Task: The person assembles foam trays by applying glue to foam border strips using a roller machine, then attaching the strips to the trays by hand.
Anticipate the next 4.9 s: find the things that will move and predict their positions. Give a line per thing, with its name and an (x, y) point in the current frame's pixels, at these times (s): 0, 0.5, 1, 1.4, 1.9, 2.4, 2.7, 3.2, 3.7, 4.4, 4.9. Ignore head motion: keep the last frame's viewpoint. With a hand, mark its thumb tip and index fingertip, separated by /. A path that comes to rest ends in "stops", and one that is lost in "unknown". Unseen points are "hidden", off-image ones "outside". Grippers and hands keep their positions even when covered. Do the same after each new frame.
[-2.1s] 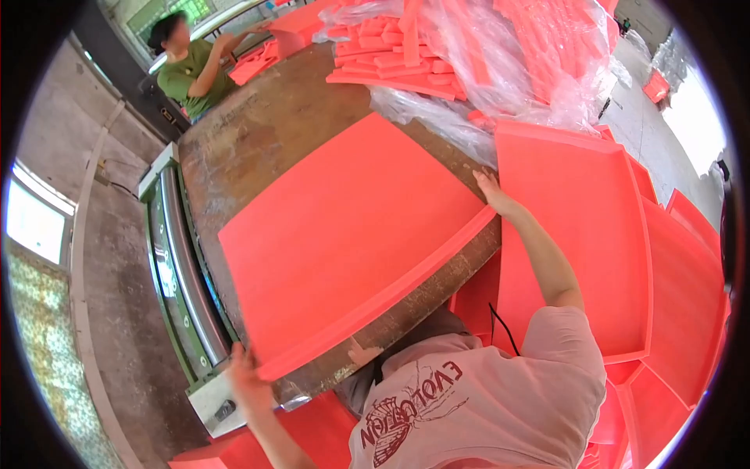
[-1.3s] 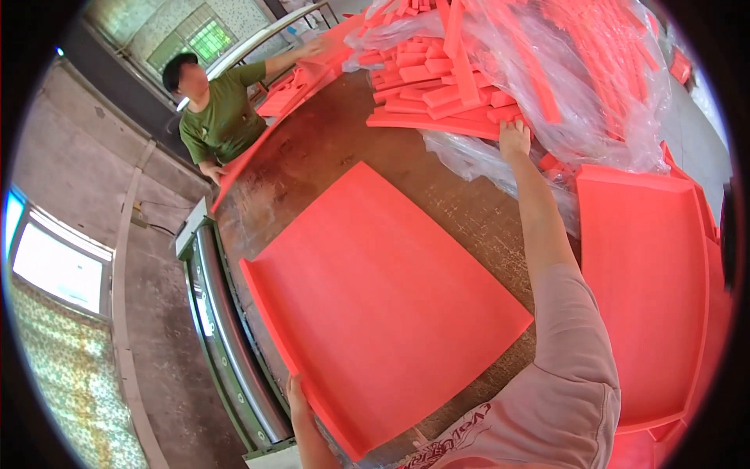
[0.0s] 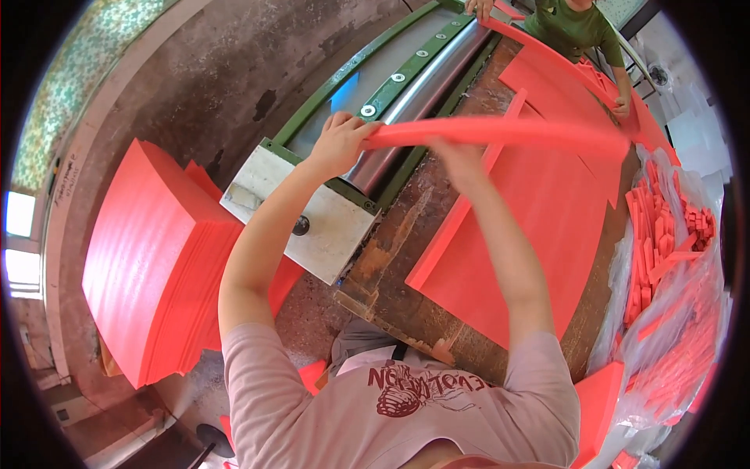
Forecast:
red foam tray: (527, 229) (527, 229) (527, 229) (527, 229) (527, 229) (527, 229) (527, 229) (512, 249) (615, 148) (504, 224) (523, 227)
red foam border strip: (498, 131) (347, 140) (430, 217) (478, 305) (465, 304) (478, 317) (467, 303) (475, 346) (520, 319) (568, 283) (586, 277)
left hand: (363, 141)/(378, 124) (240, 123)/(251, 112) (317, 202)/(324, 184) (417, 285)/(429, 277) (402, 271)/(415, 267) (430, 274)/(411, 235) (423, 270)/(408, 232) (362, 324)/(355, 284) (464, 163)/(442, 128) (454, 164)/(450, 131) (446, 172)/(432, 86)
right hand: (431, 137)/(429, 127) (432, 168)/(423, 161) (533, 289)/(543, 276) (540, 366)/(548, 359) (531, 360)/(539, 354) (444, 332)/(483, 297) (486, 345)/(526, 317) (423, 253)/(422, 250) unknown

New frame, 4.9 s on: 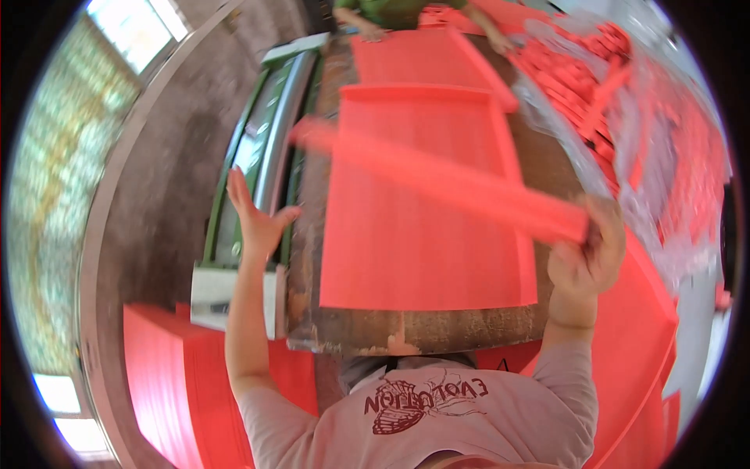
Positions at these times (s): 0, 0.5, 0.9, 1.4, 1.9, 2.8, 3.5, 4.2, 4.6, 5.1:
red foam tray: (424, 205) (424, 205) (424, 205) (424, 205) (424, 205) (424, 205) (434, 217) (613, 352) hidden hidden
red foam border strip: (516, 188) (516, 188) (516, 188) (516, 188) (516, 188) (516, 188) (519, 203) hidden hidden hidden
red foam border strip: (445, 182) (330, 213) (184, 231) (183, 186) (423, 296) (462, 303) (423, 303) (523, 407) hidden hidden
left hand: (295, 208)/(235, 167) (247, 226)/(259, 209) (110, 256)/(113, 234) (85, 179)/(76, 149) (326, 296)/(321, 280) (357, 288)/(352, 262) (309, 273)/(314, 262) (439, 268)/(452, 249) (509, 331)/(533, 306) (536, 316)/(563, 288)
right hand: (544, 242)/(573, 206) (436, 215)/(415, 204) (263, 223)/(251, 221) (279, 229)/(281, 218) (529, 305)/(531, 293) (407, 325)/(419, 280) (513, 285)/(549, 277) outside outside (610, 422)/(624, 424)

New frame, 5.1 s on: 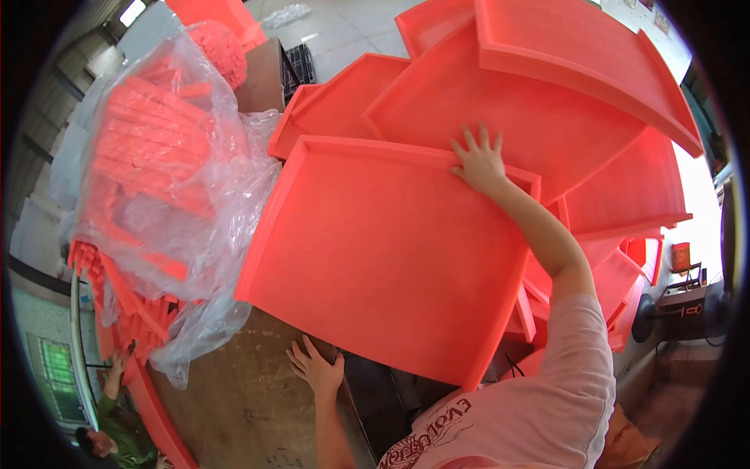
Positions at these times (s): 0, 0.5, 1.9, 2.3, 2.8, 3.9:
red foam tray with rim: (393, 252) (388, 209) (483, 59) (486, 36) (504, 15) outside
left hand: (338, 353)/(300, 335) (333, 348)/(305, 330) (303, 266)/(281, 240) (300, 277)/(275, 249) (370, 220)/(346, 213) (491, 128)/(481, 132)
right hand: (451, 170)/(451, 138) (452, 113)/(453, 103) (514, 52)/(521, 36) (517, 37)/(522, 22) (525, 22)/(527, 12) outside

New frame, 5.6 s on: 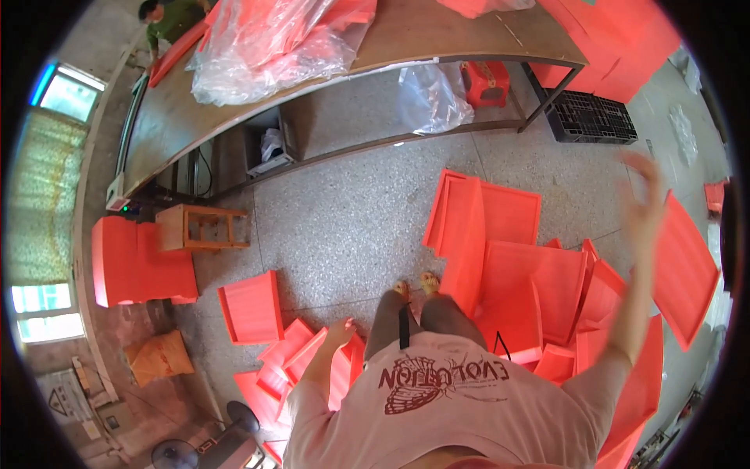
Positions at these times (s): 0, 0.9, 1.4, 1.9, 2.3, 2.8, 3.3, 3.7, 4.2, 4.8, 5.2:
clear plastic bag of foam strips: (275, 47) (275, 47) (275, 47) (266, 28) (264, 39) (244, 36) (244, 40) (275, 33) (311, 38) (261, 21) (287, 15)
left hand: (352, 327)/(348, 318) (254, 336)/(251, 330) (215, 126)/(203, 109) (226, 118)/(229, 114) (226, 131)/(228, 106) (202, 108)/(211, 102) (226, 116)/(231, 100) (229, 99)/(227, 87) (268, 89)/(271, 82) (226, 134)/(235, 134) (192, 128)/(201, 127)
right hand: (631, 200)/(636, 177) (82, 283)/(81, 280) (211, 127)/(205, 119) (293, 21)/(283, 13) (258, 110)/(265, 114) (252, 73)/(255, 70) (237, 71)/(244, 69) (285, 78)/(294, 74) (338, 138)/(346, 133) (235, 76)/(235, 61) (303, 73)/(310, 72)

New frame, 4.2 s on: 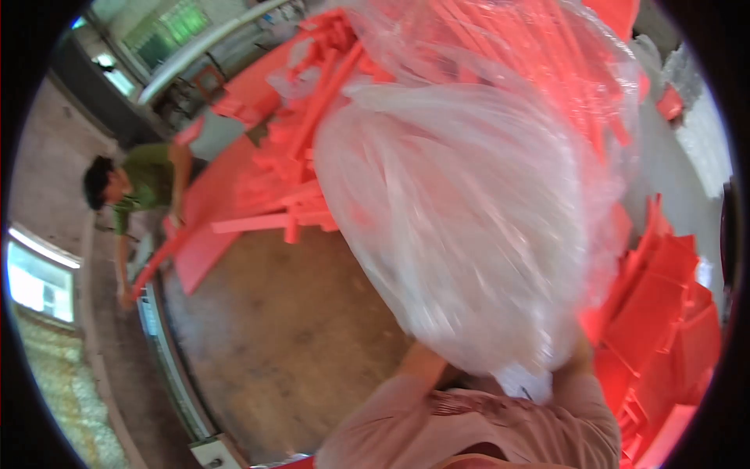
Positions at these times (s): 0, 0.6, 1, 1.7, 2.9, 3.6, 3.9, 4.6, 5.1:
clear plastic bag of foam strips: (480, 176) (478, 167) (479, 148) (548, 163) (542, 161) (545, 163) (553, 173) (556, 226) (544, 251)
bundle of red foam strips: hidden hidden (557, 88) (557, 88) (511, 105) (452, 147) (446, 157) (454, 147) (454, 147)
left hand: (468, 260)/(459, 248) (440, 339)/(442, 331) (413, 361)/(417, 349) (512, 151)/(505, 126) (507, 137)/(492, 122) (447, 158)/(380, 154) (426, 149)/(371, 148) (340, 377)/(316, 366) (328, 382)/(315, 373)
right hand: (562, 286)/(558, 278) (518, 272)/(531, 254) (556, 241)/(554, 237) (688, 102)/(689, 99) (539, 66)/(538, 60) (482, 28)/(467, 23) (553, 68)/(555, 43) (536, 277)/(540, 268) (413, 333)/(417, 314)

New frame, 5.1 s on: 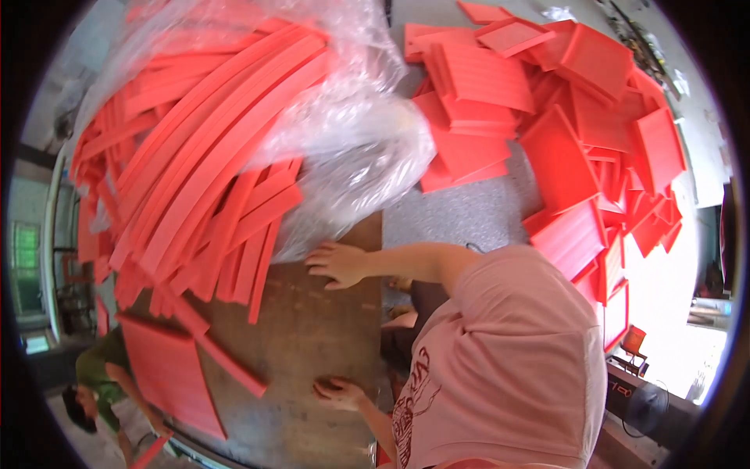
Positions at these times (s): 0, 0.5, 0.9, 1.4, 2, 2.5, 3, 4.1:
long red foam strip: hidden hidden (189, 175) (211, 370) (274, 379) (267, 359) (261, 365) (163, 430)
flat red foam sheet: hidden hidden hidden hidden hidden hidden outside (262, 463)
left hand: (329, 381)/(314, 384) (337, 403)/(318, 397) (331, 406)/(323, 399) (336, 404)/(329, 399) (316, 418)/(314, 416) (333, 420)/(329, 418) outside (326, 441)/(313, 436)
right hand: (327, 288)/(311, 273) (212, 251)/(190, 243) (189, 204)/(181, 196) (242, 395)/(228, 395) (342, 392)/(319, 389) (358, 387)/(344, 382) (334, 367)/(325, 352) (301, 412)/(282, 398)

